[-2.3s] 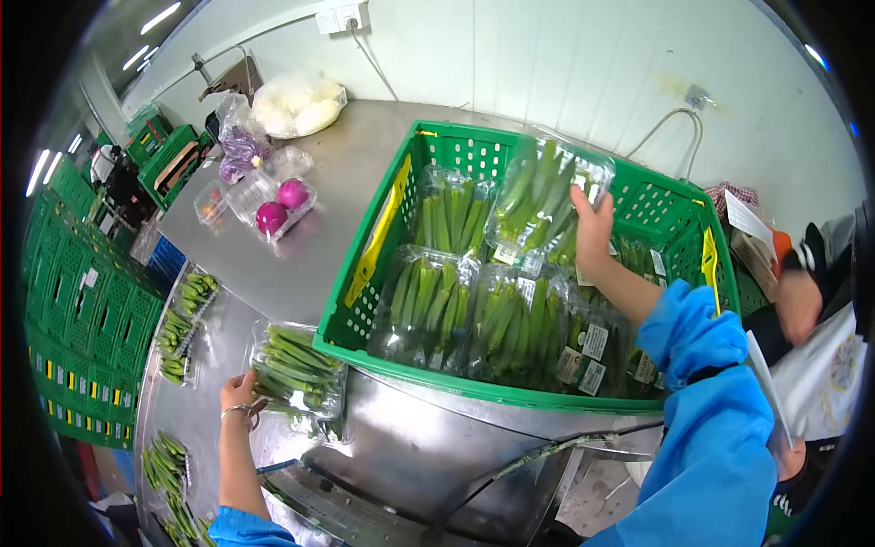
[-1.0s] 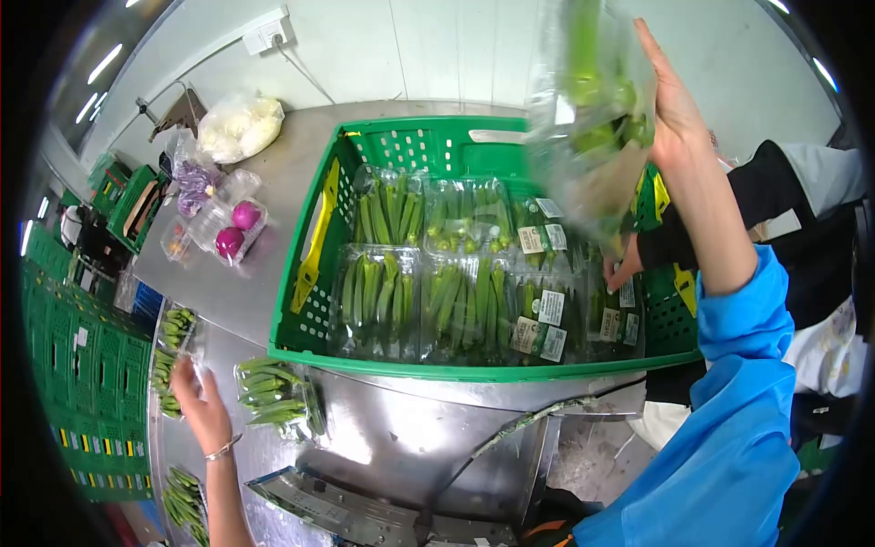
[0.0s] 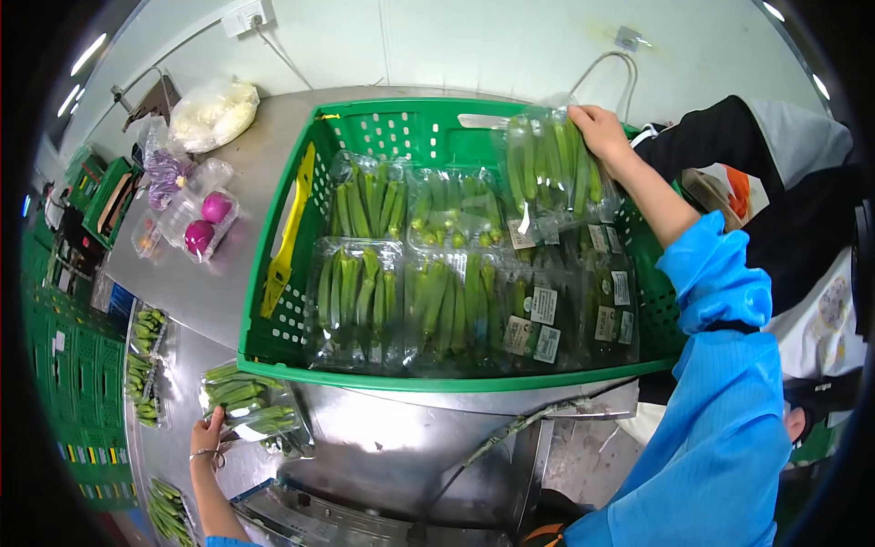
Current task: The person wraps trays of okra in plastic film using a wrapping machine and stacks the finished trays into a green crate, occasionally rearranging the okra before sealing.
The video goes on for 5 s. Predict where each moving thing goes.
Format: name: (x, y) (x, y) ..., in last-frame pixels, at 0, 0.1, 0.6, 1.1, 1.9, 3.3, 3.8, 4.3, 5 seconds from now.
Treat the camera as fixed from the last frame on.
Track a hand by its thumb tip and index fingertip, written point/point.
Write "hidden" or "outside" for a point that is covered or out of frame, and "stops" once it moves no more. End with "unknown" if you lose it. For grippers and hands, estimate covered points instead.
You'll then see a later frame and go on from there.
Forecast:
wrapped okra tray: (555, 170) (556, 168) (544, 206) (544, 206) (544, 206) hidden hidden hidden hidden
wrapped okra tray: (252, 402) (250, 402) (161, 349) (561, 292) (545, 307) hidden hidden hidden hidden
wrapped okra tray: hidden hidden (276, 412) (276, 412) (221, 422) hidden hidden hidden hidden
left hand: (217, 406)/(218, 420) (209, 405)/(214, 419) (131, 467)/(125, 436) (258, 423)/(217, 414) (201, 410)/(203, 415) unknown
right hand: (571, 108)/(571, 117) (573, 113)/(572, 124) (467, 209)/(467, 180) (595, 247)/(583, 242) (583, 247)/(600, 256) unknown

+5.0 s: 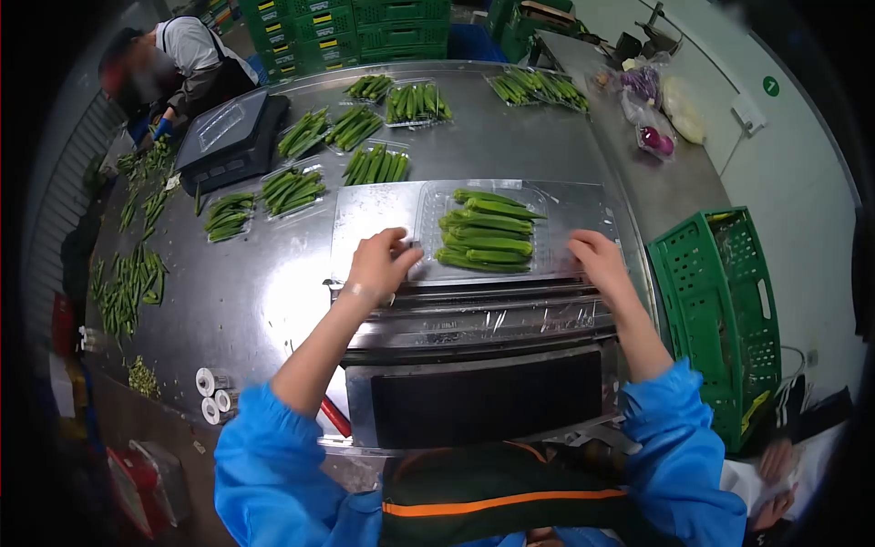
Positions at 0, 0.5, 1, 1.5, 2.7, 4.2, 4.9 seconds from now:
clear tray of okra: (488, 231) (488, 231) (488, 231) (499, 295) (538, 412) hidden (738, 386)
left hand: (415, 252)/(402, 236) (395, 333)/(378, 342) (428, 152)/(437, 158) (422, 259)/(441, 277) (417, 432)/(420, 426) unknown
right hand: (575, 243)/(573, 239) (582, 314)/(590, 325) (534, 159)/(526, 158) (575, 247)/(552, 272) (620, 415)/(607, 430) unknown

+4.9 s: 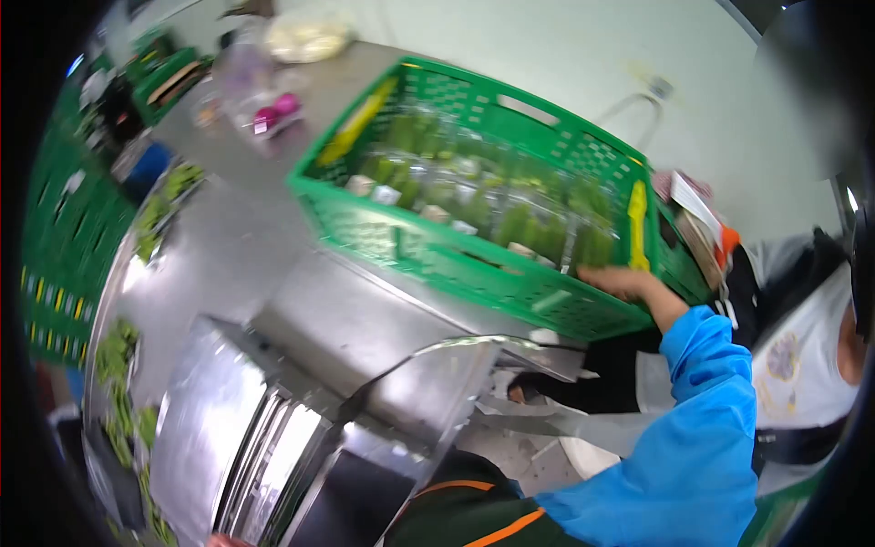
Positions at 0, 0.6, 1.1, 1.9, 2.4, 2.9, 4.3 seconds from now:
clear tray of okra: (152, 488) (152, 488) (155, 489) (185, 461) (191, 457) (191, 457) outside
left hand: (214, 545)/(217, 542) (179, 534)/(180, 536) (173, 516)/(169, 514) (193, 511)/(185, 500) outside (133, 461)/(139, 450) outside
right hand: (576, 275)/(585, 290) (301, 462)/(315, 461) outside/(234, 541) (180, 446)/(184, 420) (264, 481)/(274, 478) (143, 390)/(144, 389) (415, 532)/(416, 533)

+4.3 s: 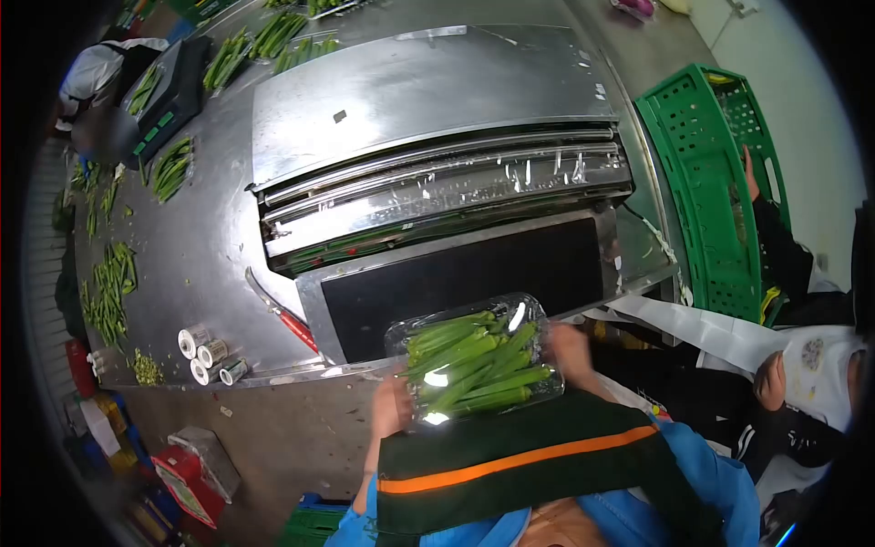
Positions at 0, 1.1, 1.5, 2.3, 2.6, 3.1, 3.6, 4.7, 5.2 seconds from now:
clear tray of okra: (474, 362) (620, 90) (607, 84) stops
clear tray of okra: (305, 53) (305, 53) (305, 53) (307, 62) (296, 6) (443, 68) (442, 67) (443, 50) (427, 78)
single okra pod: hidden hidden hidden hidden hidden hidden (457, 87) (474, 58) (445, 86)
left hand: (385, 373)/(395, 379) (282, 51)/(281, 50) (217, 71)/(218, 102) (265, 89)/(263, 90) (238, 28)/(242, 32) (366, 37)/(364, 40) (325, 156)/(323, 144) (430, 104)/(399, 30) (378, 129)/(333, 75)
right hand: (553, 345)/(550, 347) (661, 99)/(650, 105) (668, 166)/(664, 163) (640, 227)/(637, 225) (661, 223)/(659, 216) (576, 113)/(569, 100) (496, 120)/(491, 99) (525, 60)/(523, 50) (512, 72)/(510, 75)

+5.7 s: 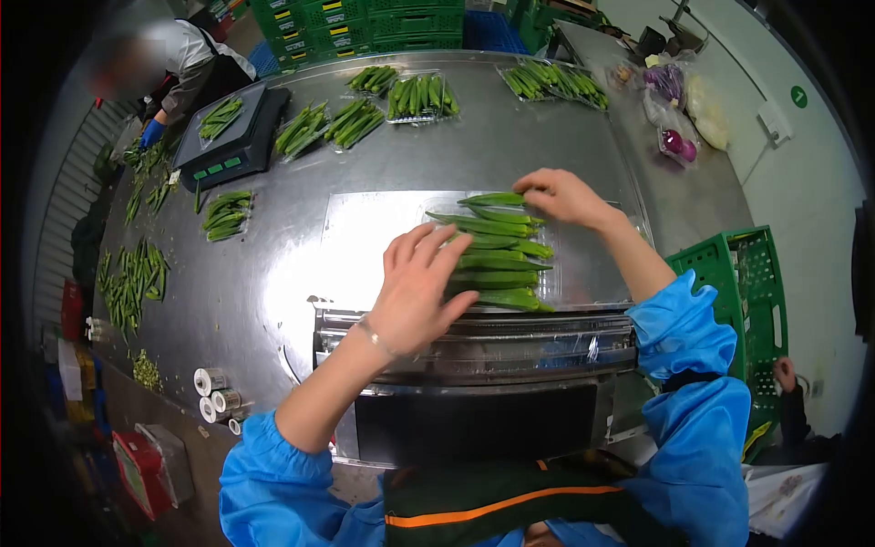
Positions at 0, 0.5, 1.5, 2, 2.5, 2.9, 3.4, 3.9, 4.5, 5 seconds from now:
clear tray of okra: (495, 253) (487, 258) (487, 258) (489, 267) (472, 424) (461, 487) (488, 489) (686, 270) hidden hidden
left hand: (465, 297)/(464, 243) (362, 340)/(353, 327) (392, 145)/(419, 152) (415, 228)/(431, 257) (379, 416)/(388, 421) (345, 463)/(353, 477) (481, 485)/(483, 469) (424, 317)/(425, 314) (237, 244)/(228, 246) (201, 237)/(197, 236)
right hand: (530, 195)/(522, 186) (534, 243)/(531, 224) (623, 155)/(600, 154) (565, 230)/(539, 254) (557, 418)/(539, 426) (560, 477)/(561, 486) (546, 508)/(533, 478) (700, 311)/(691, 303) (650, 261)/(647, 260) (604, 243)/(618, 236)

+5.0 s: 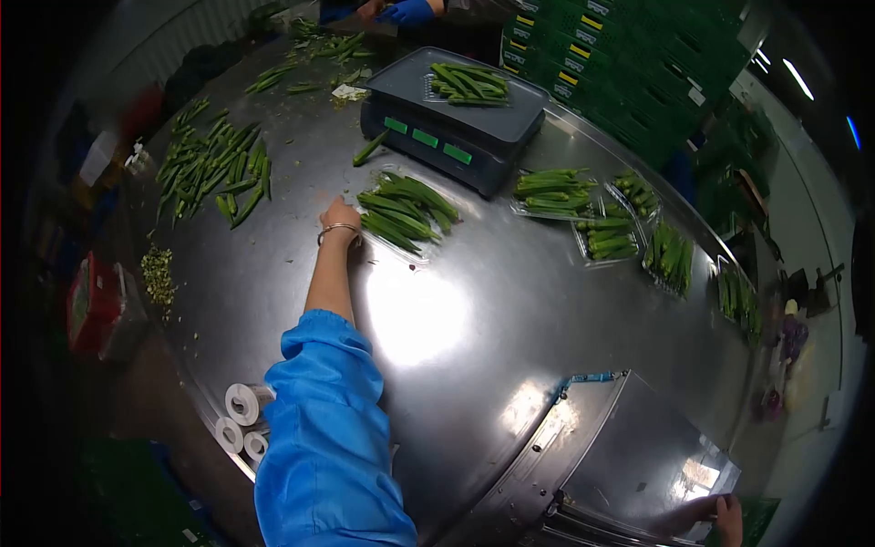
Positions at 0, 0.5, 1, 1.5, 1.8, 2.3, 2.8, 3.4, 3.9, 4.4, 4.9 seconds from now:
clear tray of okra: (406, 213) (454, 225) (677, 421) (680, 493) stops
single okra pod: hidden hidden hidden hidden (695, 545) outside (707, 545) outside (714, 535) (702, 518) (455, 515)
left hand: (346, 205)/(339, 195) (389, 237)/(393, 234) (642, 444)/(637, 435) (644, 520)/(640, 499) (677, 541)/(705, 523) (706, 525)/(717, 513) (690, 525)/(699, 515) outside (684, 538)/(707, 526) (671, 527)/(679, 516) outside/(383, 527)
right hand: (720, 499)/(724, 492) (721, 498)/(720, 499) (737, 501)/(758, 475) (704, 528)/(710, 518) (704, 534)/(712, 524) (710, 543)/(696, 543) outside/(706, 537) (708, 545)/(712, 535) (712, 525)/(718, 516) (701, 530)/(707, 519) (724, 501)/(730, 488)

